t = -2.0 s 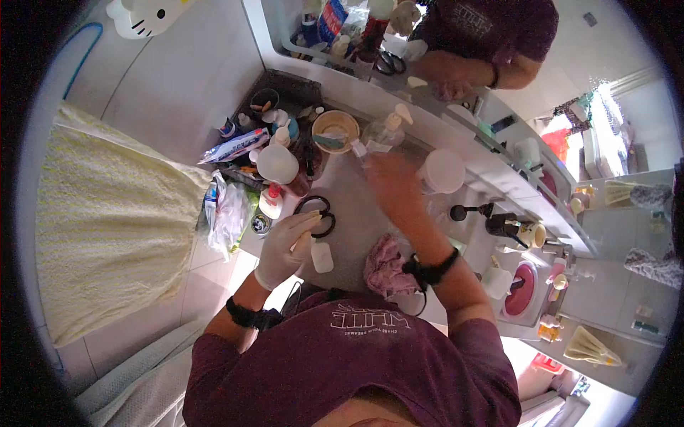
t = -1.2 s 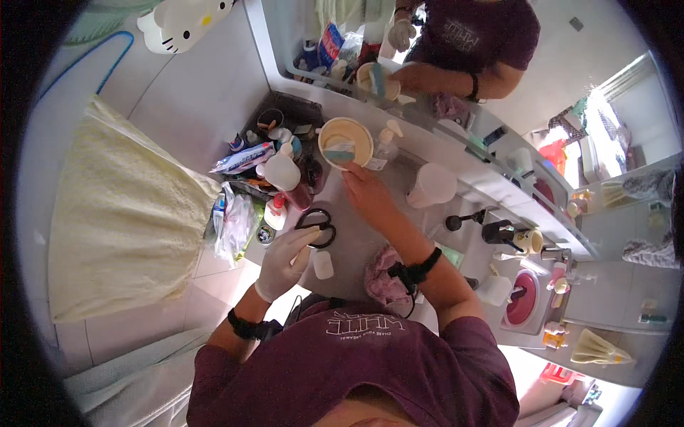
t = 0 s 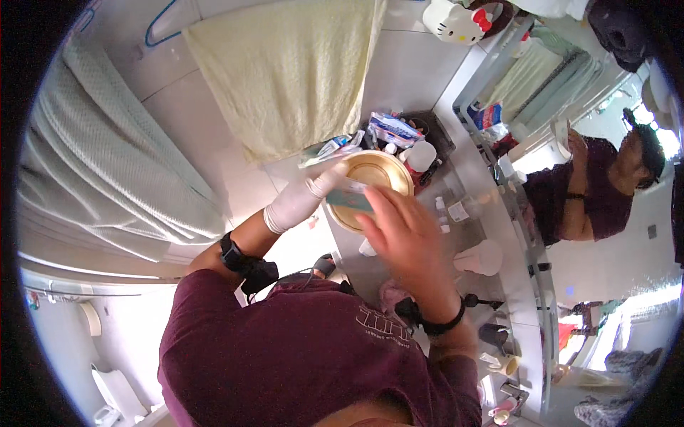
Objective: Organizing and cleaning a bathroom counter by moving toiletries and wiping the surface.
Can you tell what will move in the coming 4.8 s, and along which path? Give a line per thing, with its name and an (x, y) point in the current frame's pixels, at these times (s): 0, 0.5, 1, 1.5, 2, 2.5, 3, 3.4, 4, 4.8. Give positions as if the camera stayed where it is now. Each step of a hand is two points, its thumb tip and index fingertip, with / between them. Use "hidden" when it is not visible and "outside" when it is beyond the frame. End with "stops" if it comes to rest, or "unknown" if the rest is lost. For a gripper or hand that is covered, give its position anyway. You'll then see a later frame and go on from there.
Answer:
cream bowl with floral pattern: (366, 187) (331, 194) (326, 200) (316, 191) (315, 187) (299, 168) (326, 179) (346, 190) (414, 238) (436, 251)
flat teal comb: (347, 200) (410, 199) (390, 188) (381, 201) (401, 238) (445, 218) (506, 234) hidden hidden (430, 283)
small white tube: (352, 186) (398, 195) (367, 189) (343, 201) (300, 221) (267, 183) (295, 189) (324, 187) (396, 229) (431, 255)
small clear bottle with white cap: (441, 215) (441, 215) (441, 215) (441, 215) (441, 215) (441, 215) (441, 215) (441, 215) (438, 223) (469, 286)
left hand: (344, 164)/(357, 163) (305, 164)/(324, 162) (304, 169)/(325, 170) (291, 165)/(312, 164) (289, 155)/(318, 157) (292, 165)/(310, 143) (307, 174)/(319, 153) (329, 185)/(339, 168) (409, 222)/(409, 227) (430, 241)/(430, 224)
right hand: (368, 217)/(371, 192) (410, 190)/(406, 175) (393, 179)/(379, 176) (379, 201)/(373, 191) (383, 225)/(371, 209) (442, 211)/(435, 199) (508, 240)/(513, 223) (434, 276)/(437, 269) (438, 239)/(442, 236) (474, 292)/(479, 286)

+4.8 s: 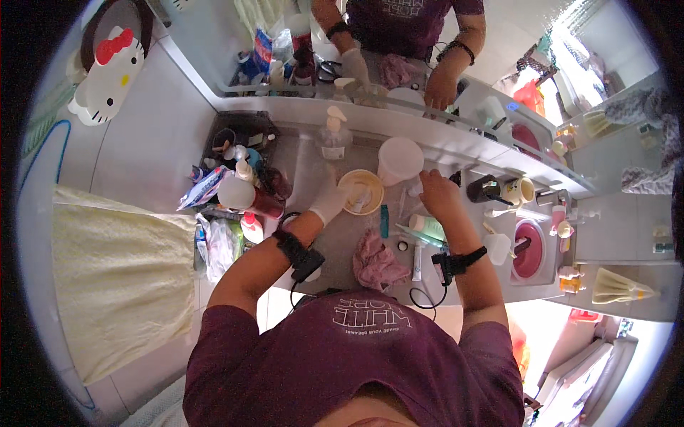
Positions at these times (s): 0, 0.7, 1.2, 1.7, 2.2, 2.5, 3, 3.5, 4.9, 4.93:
cream bowl with floral pattern: (361, 192) (370, 197) (365, 193) (391, 194) (384, 194) stops
small white tube: (361, 200) (363, 204) (361, 199) (387, 200) (382, 201) stops
clear pump bottle: (335, 137) (382, 141) (395, 145) stops
pink cleaning cloth: (377, 262) (377, 262) (372, 258) (369, 262) (353, 239) stops
red spray can with white cap: (250, 197) (250, 197) (250, 197) (250, 197) (250, 197) (250, 197) (269, 178) (349, 137) stops
white glue bottle with red cap: (252, 226) (252, 226) (252, 226) (252, 226) (252, 226) (252, 226) (258, 221) (258, 230) (330, 182) (330, 182)
left hand: (348, 188)/(334, 175) (391, 155)/(366, 135) (361, 177)/(343, 153) (385, 189)/(371, 176) (271, 242)/(280, 249) (256, 243)/(243, 237) (272, 228)/(252, 219) (265, 235)/(253, 217) (248, 201)/(243, 195) (248, 199)/(245, 193)
right hand: (427, 187)/(425, 177) (431, 206)/(441, 180) (371, 270)/(365, 253) (375, 273)/(369, 261) (360, 239)/(357, 222) (312, 224)/(308, 176) (265, 195)/(275, 163) (347, 142)/(360, 117) (344, 146)/(371, 112) (346, 147)/(373, 112)

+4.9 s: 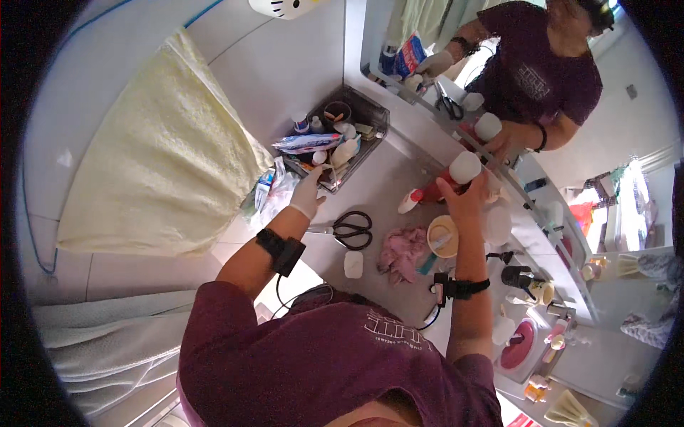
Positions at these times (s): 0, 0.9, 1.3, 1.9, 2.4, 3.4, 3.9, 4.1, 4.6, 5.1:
pink cleaning cloth: (404, 254) (404, 254) (404, 254) (404, 254) (398, 243) (324, 153) (350, 124) (382, 152) (371, 145) (394, 128)
clear toiletry organizer tray: (337, 139) (341, 143) (331, 152) (284, 276) (264, 328) (246, 304) (258, 294) (255, 301) (253, 298) (253, 293)
blue and red plastic pouch: (307, 143) (300, 145) (277, 167) (220, 342) (214, 374) (200, 330) (206, 322) (203, 330) (202, 323) (206, 320)
pale yellow pump bottle: (344, 152) (345, 157) (333, 171) (288, 318) (261, 363) (241, 333) (248, 327) hidden hidden hidden
left hand: (326, 175)/(322, 167) (327, 203)/(315, 187) (311, 214)/(302, 199) (258, 335)/(262, 313) (247, 368)/(252, 353) (249, 324)/(248, 309) (257, 309)/(256, 295) (256, 310)/(255, 296) (252, 306)/(252, 293) (248, 305)/(247, 293)
right hand: (441, 181)/(474, 165) (454, 236)/(470, 210) (461, 261)/(477, 235) (418, 276)/(419, 261) (398, 245)/(404, 223) (314, 169)/(309, 156) (351, 135)/(351, 124) (371, 153)/(370, 145) (373, 140)/(375, 140) (392, 125)/(399, 127)

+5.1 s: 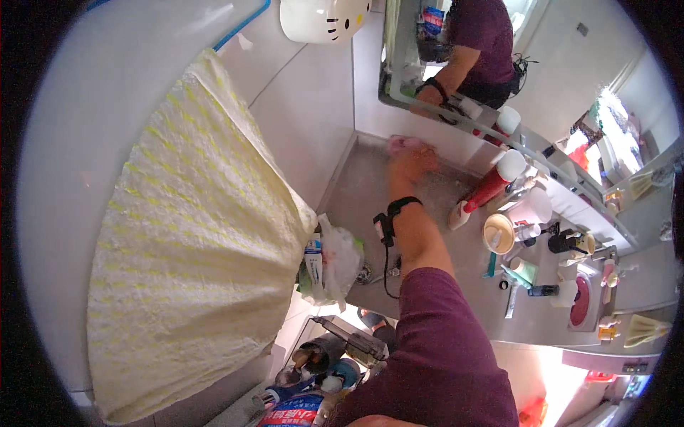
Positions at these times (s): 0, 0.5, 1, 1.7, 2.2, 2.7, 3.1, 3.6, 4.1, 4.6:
pink cleaning cloth: (407, 148) (350, 154) (370, 164) (372, 190) (417, 196) (365, 216) (410, 212) (396, 185) (427, 213) (535, 319)
clear toiletry organizer tray: (329, 365) (329, 366) (333, 365) (337, 363) (338, 365) (344, 368) (347, 368) (347, 369) (352, 369) (378, 379)
blue and red plastic pouch: (293, 413) (288, 416) (292, 408) (296, 411) (296, 410) (294, 409) (297, 409) (294, 407) (292, 399) (321, 395)
pale yellow pump bottle: hidden hidden hidden hidden (340, 399) (337, 403) (341, 402) (340, 402) (339, 399) (359, 403)
left hand: (324, 378)/(317, 366) (329, 385)/(322, 374) (338, 388)/(330, 377) (333, 406)/(325, 396) (340, 405)/(332, 396) (338, 422)/(330, 413) (337, 425)/(329, 417) outside/(325, 420) outside/(326, 420) outside/(340, 418)
right hand: (405, 146)/(411, 146) (348, 151)/(352, 144) (359, 166)/(360, 164) (386, 205)/(377, 190) (418, 206)/(411, 191) (385, 231)/(366, 224) (424, 226)/(409, 219) (398, 201)/(392, 190) (455, 216)/(441, 200) (561, 309)/(551, 303)

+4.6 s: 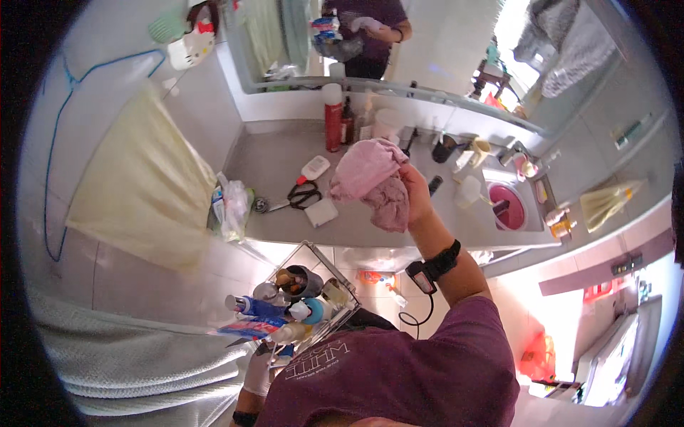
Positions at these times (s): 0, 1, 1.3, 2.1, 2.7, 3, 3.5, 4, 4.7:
pink cleaning cloth: (373, 179) (560, 301) (562, 284) (522, 218) (520, 214) (519, 208) (522, 207) (509, 231) (423, 242)
clear toiletry organizer tray: (299, 304) (508, 272) (519, 249) (517, 213) (516, 213) (512, 217) (472, 244) (386, 289) (281, 154)
blue and red plastic pouch: (253, 327) (477, 264) (492, 238) (502, 216) (499, 224) (499, 243) (457, 294) (348, 337) (240, 173)
pale yellow pump bottle: (291, 333) (498, 287) (509, 261) (516, 243) (520, 233) (520, 237) (484, 270) (393, 323) (284, 165)
left hand: (281, 365)/(278, 351) (459, 310)/(462, 301) (477, 278)/(479, 271) (484, 248)/(482, 239) (484, 242)/(480, 243) (490, 271)/(482, 263) (452, 317)/(444, 302) (359, 355)/(354, 335) (266, 201)/(272, 197)
right hand: (395, 163)/(374, 157) (570, 293)/(560, 289) (574, 273)/(562, 271) (524, 222)/(523, 218) (519, 214)/(516, 214) (521, 206)/(518, 203) (527, 189)/(516, 189) (520, 211)/(506, 212) (426, 225)/(418, 230)

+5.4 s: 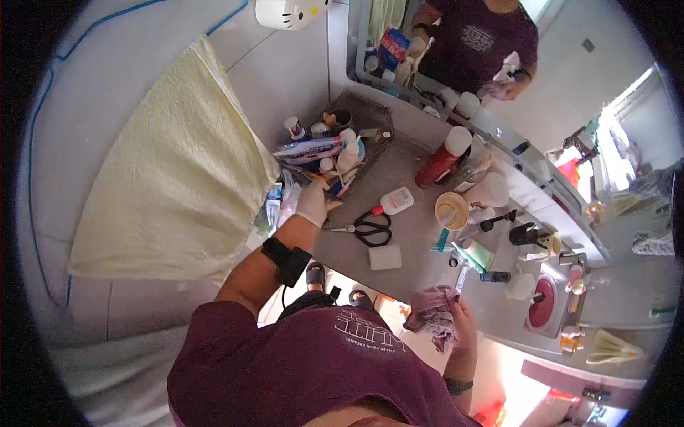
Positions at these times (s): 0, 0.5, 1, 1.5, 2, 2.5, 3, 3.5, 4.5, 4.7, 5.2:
pink cleaning cloth: (432, 314) (419, 308) (428, 255) (410, 235) stops
clear toiletry organizer tray: (340, 147) (331, 144) (331, 144) (332, 144) (336, 134) (334, 135) (336, 126) (342, 126) (370, 120) stops
blue and red plastic pouch: (310, 148) (318, 153) (305, 151) (318, 146) (318, 146) (318, 146) (318, 146) (318, 146) (319, 118) (319, 107) (361, 149)
pale yellow pump bottle: (348, 156) (346, 158) (340, 155) (348, 151) (348, 151) (348, 151) (348, 151) (348, 151) (339, 150) (369, 127) (397, 160)
left hand: (337, 202)/(325, 190) (327, 177)/(334, 181) (329, 185)/(323, 180) (338, 211)/(341, 209) (336, 203)/(343, 187) (324, 197)/(337, 187) (324, 197)/(338, 188) (322, 199)/(333, 189) (292, 127)/(288, 120) (292, 128)/(291, 121) (330, 167)/(331, 163)
right hand: (453, 300)/(445, 295) (444, 297)/(436, 290) (438, 246)/(436, 238) (408, 242)/(410, 221) (359, 147)/(358, 140) (346, 158)/(348, 146) (374, 147)/(363, 131) (405, 123)/(391, 102) (349, 144)/(353, 131) (380, 131)/(386, 118) (396, 171)/(398, 156)

